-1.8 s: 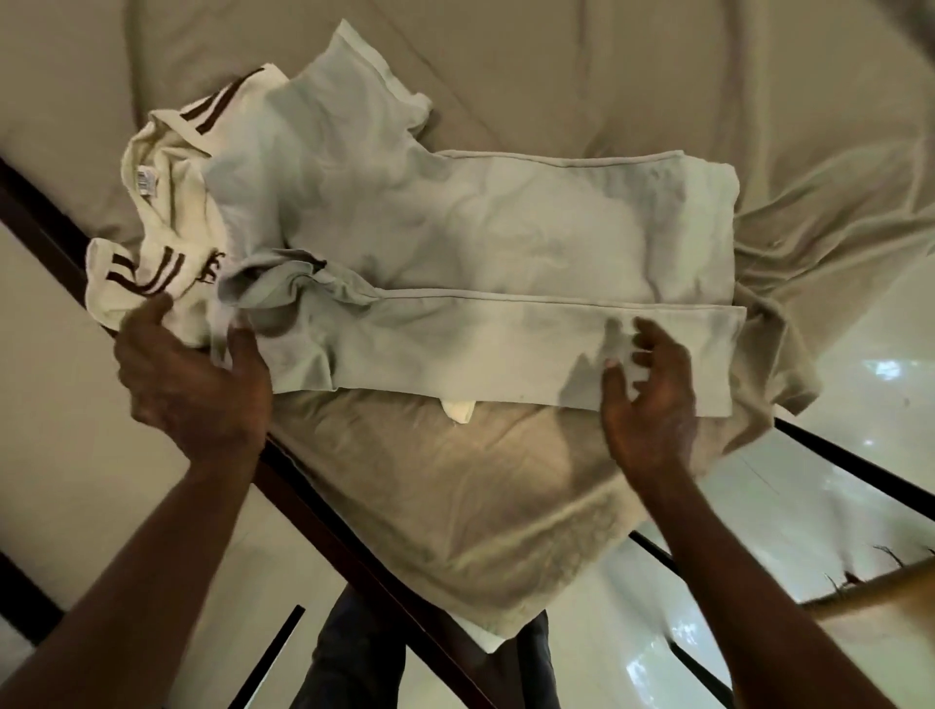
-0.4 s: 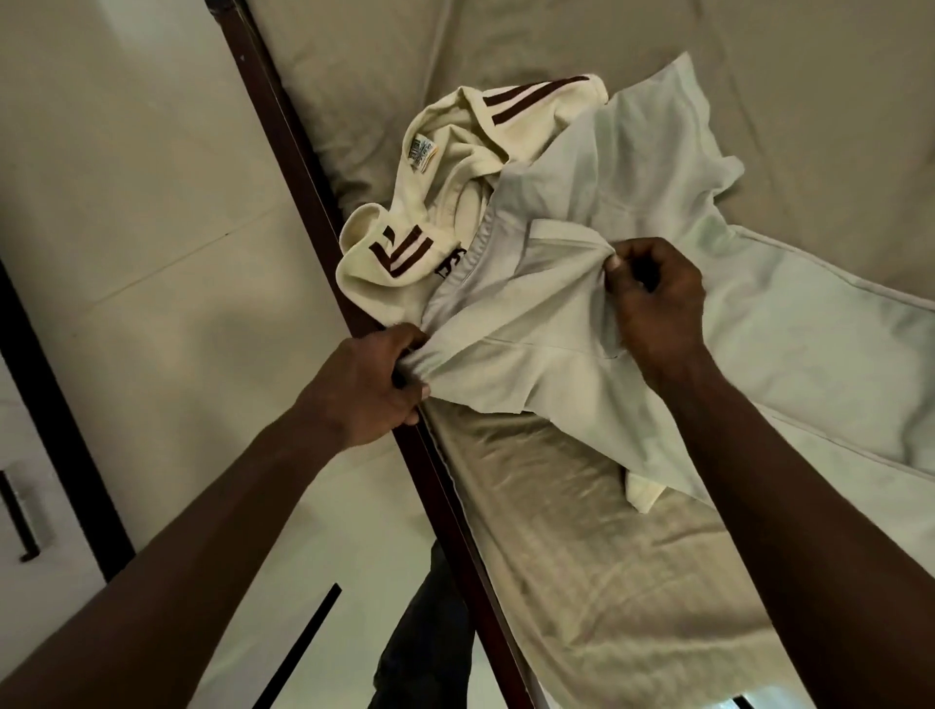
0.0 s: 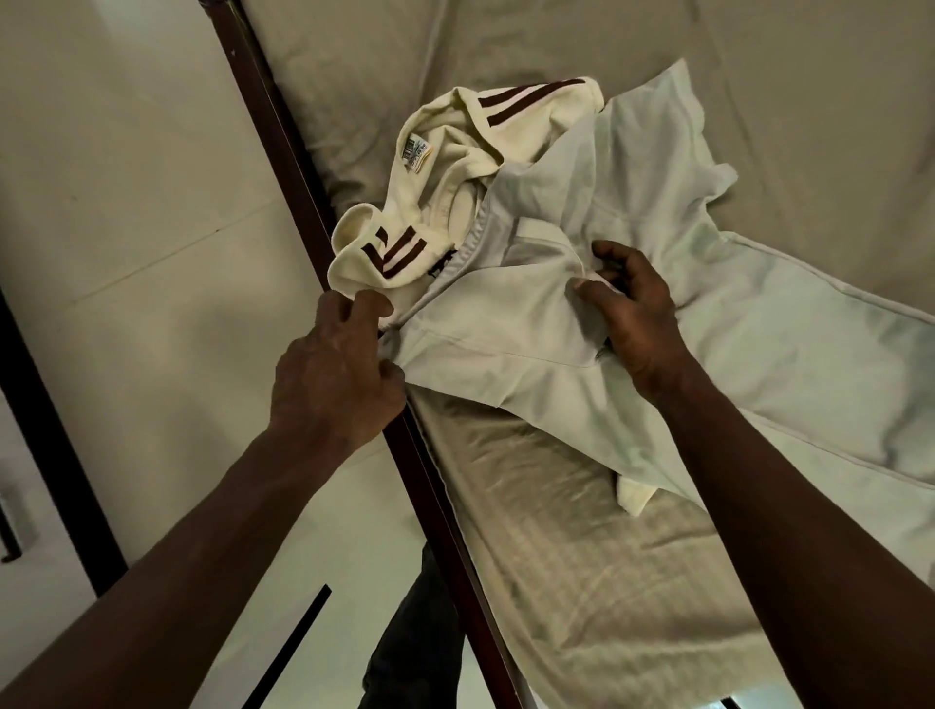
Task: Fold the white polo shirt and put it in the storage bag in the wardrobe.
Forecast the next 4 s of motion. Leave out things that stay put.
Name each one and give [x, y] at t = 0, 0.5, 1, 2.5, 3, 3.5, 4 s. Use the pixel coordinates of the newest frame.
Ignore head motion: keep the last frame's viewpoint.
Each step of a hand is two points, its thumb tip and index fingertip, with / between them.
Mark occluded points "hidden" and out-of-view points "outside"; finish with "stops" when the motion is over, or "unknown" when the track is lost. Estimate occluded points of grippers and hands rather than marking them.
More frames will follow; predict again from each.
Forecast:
white buttoned polo shirt: [716, 344] [682, 354] [685, 346] [676, 351] [678, 346] [688, 344] [680, 332]
left hand: [389, 368]/[378, 314] [386, 342]/[378, 338] [413, 329]/[395, 296] [505, 288]/[486, 272] [471, 286]/[457, 258] [524, 179]/[480, 175] [450, 180]/[415, 199]
right hand: [574, 278]/[592, 245] [494, 396]/[528, 314] [532, 406]/[559, 338] [553, 387]/[545, 414] [595, 357]/[622, 364] [623, 313]/[649, 297] [622, 307]/[647, 291]

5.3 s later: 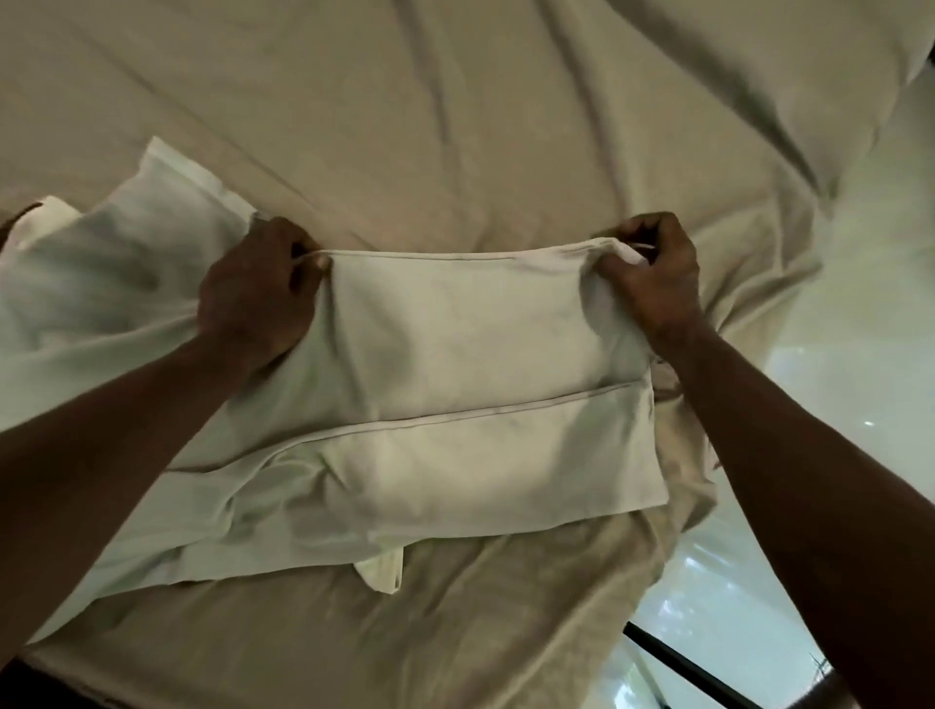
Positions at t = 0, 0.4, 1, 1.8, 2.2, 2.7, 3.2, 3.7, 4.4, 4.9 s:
white buttoned polo shirt: [351, 395] [352, 395] [339, 434] [356, 443] [306, 475] [258, 479] [265, 468] [282, 473] [310, 490] [322, 466]
left hand: [323, 256]/[303, 250] [355, 297]/[288, 270] [301, 401]/[320, 363] [348, 448]/[335, 422] [13, 430]/[89, 436] outside [40, 518]/outside [93, 616]/[103, 535] [43, 505]/outside [421, 516]/[395, 446]
right hand: [596, 259]/[617, 237] [584, 279]/[605, 270] [671, 392]/[657, 384] [467, 414]/[495, 373] [167, 342]/[177, 301] [47, 538]/[50, 461] [203, 537]/[164, 517] [167, 465]/[181, 463] [261, 476]/[263, 420] [596, 437]/[649, 441]

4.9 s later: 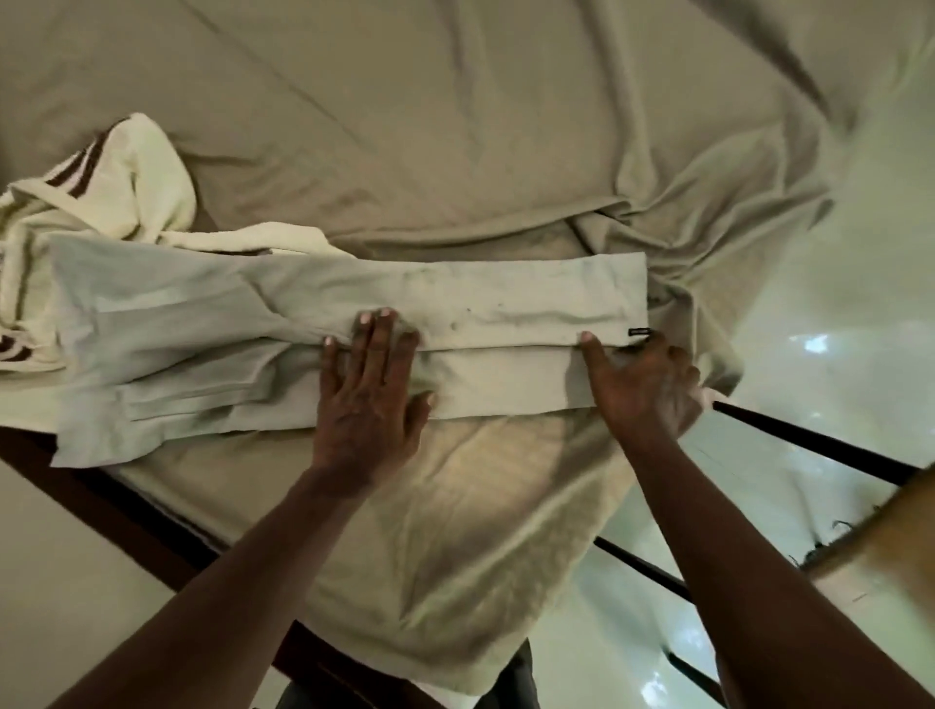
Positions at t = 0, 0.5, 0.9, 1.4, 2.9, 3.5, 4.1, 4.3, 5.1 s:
white buttoned polo shirt: [343, 344] [344, 346] [301, 342] [301, 341] [245, 337] [235, 334] [327, 330] [415, 319] [339, 330]
left hand: [426, 395]/[406, 332] [429, 394]/[407, 333] [422, 396]/[409, 336] [447, 342]/[425, 348] [396, 278]/[404, 297] [309, 345]/[275, 287] [415, 364]/[395, 321] [470, 311]/[483, 323] [288, 342]/[278, 310]
right hand: [586, 334]/[640, 348] [578, 297]/[595, 287] [422, 371]/[440, 341] [525, 321]/[548, 313] [375, 331]/[382, 305] [352, 324]/[382, 318] [450, 314]/[462, 304] [516, 302]/[523, 286] [356, 336]/[384, 323]

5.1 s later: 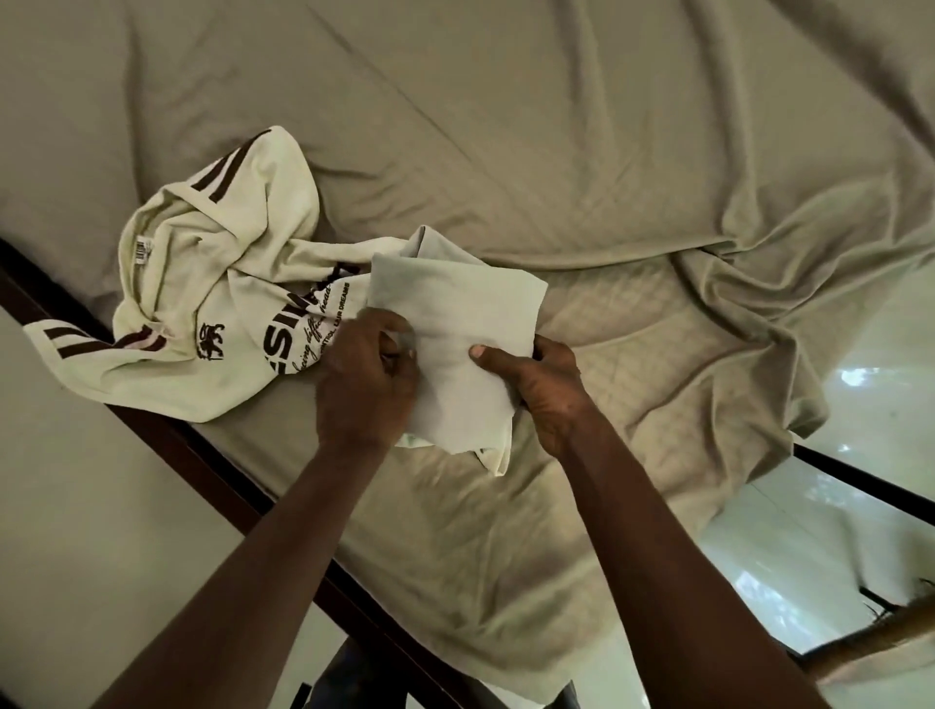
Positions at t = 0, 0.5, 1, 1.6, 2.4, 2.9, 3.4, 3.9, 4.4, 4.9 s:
white buttoned polo shirt: [453, 348] [653, 309] [629, 389] [626, 385] [621, 385] [617, 382] [616, 384] [614, 377] [637, 385] [633, 384]
left hand: [404, 356]/[399, 325] [550, 295]/[585, 293] [558, 414]/[536, 388] [637, 458]/[636, 421] [630, 445]/[631, 436] [622, 440]/[626, 438] [619, 442]/[628, 432] [630, 447]/[619, 422] [617, 432]/[626, 419] [625, 420]/[632, 413]
right hand: [472, 356]/[492, 344] [680, 358]/[616, 339] [639, 445]/[665, 423] [653, 466]/[670, 462] [641, 451]/[647, 448] [637, 456]/[635, 456] [630, 462]/[626, 458] [640, 437]/[640, 460] [657, 431]/[668, 428] [651, 421]/[648, 419]

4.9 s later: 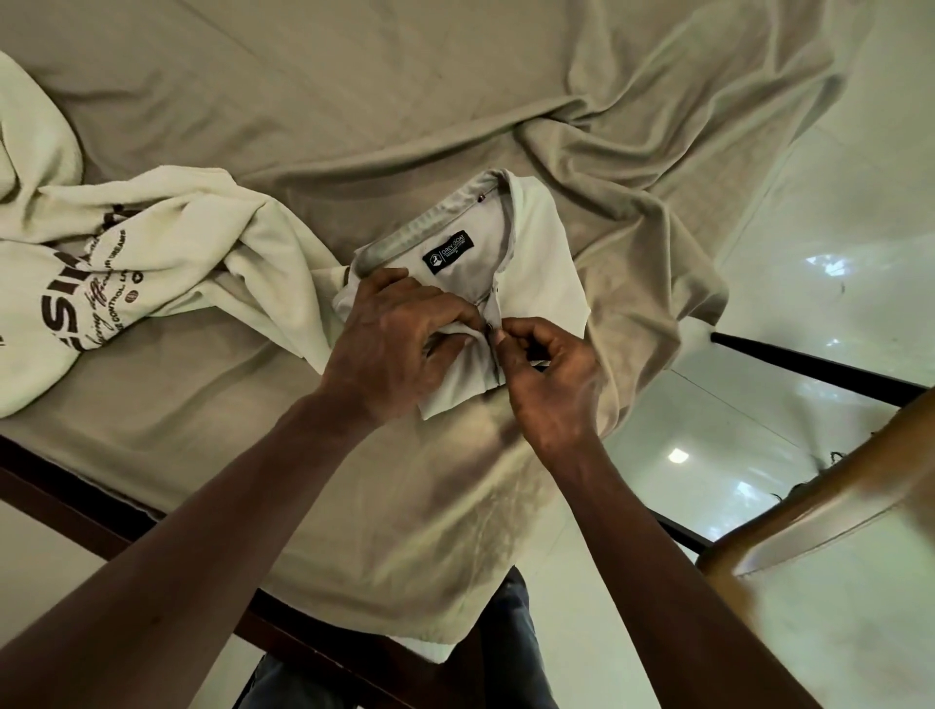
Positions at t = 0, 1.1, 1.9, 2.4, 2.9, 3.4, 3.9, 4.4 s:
left hand: [465, 333]/[475, 323] [421, 325]/[430, 310] [451, 292]/[455, 289] [463, 290]/[468, 282] [469, 279]/[476, 256] [381, 250]/[383, 231] [459, 391]/[432, 399] [381, 305]/[387, 351]
right hand: [501, 330]/[493, 328] [491, 339]/[487, 339] [488, 304]/[475, 286] [488, 308]/[468, 291] [488, 341]/[494, 320] [517, 333]/[532, 291] [570, 340]/[583, 336] [584, 267]/[588, 255]

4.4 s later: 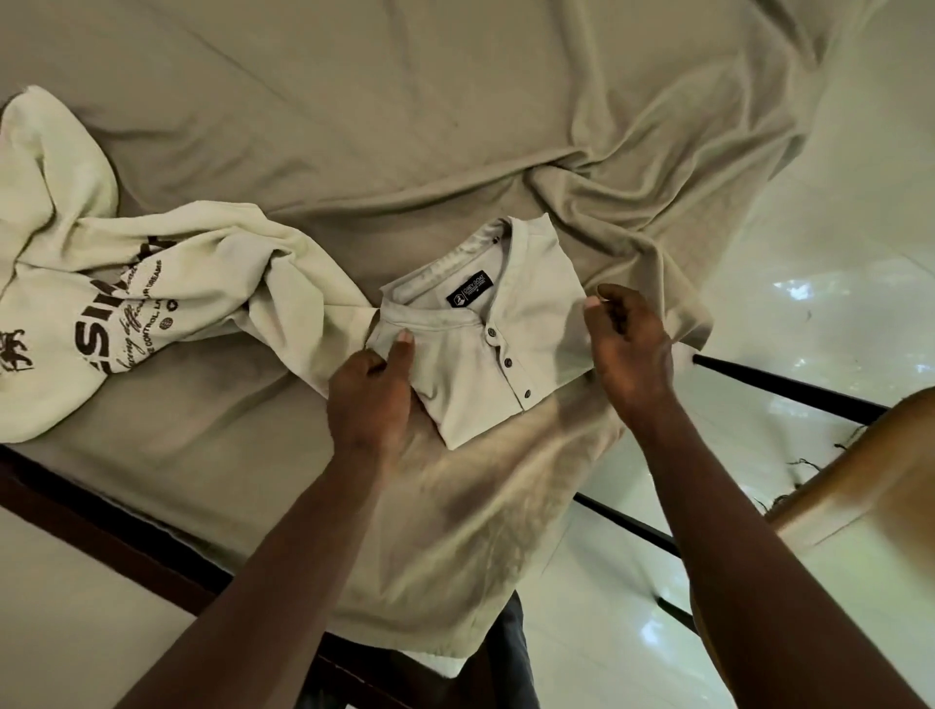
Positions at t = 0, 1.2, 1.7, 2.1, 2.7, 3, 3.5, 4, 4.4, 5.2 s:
white buttoned polo shirt: [485, 329] outside hidden hidden hidden hidden hidden hidden hidden hidden
right hand: [589, 300]/[591, 288] outside unknown

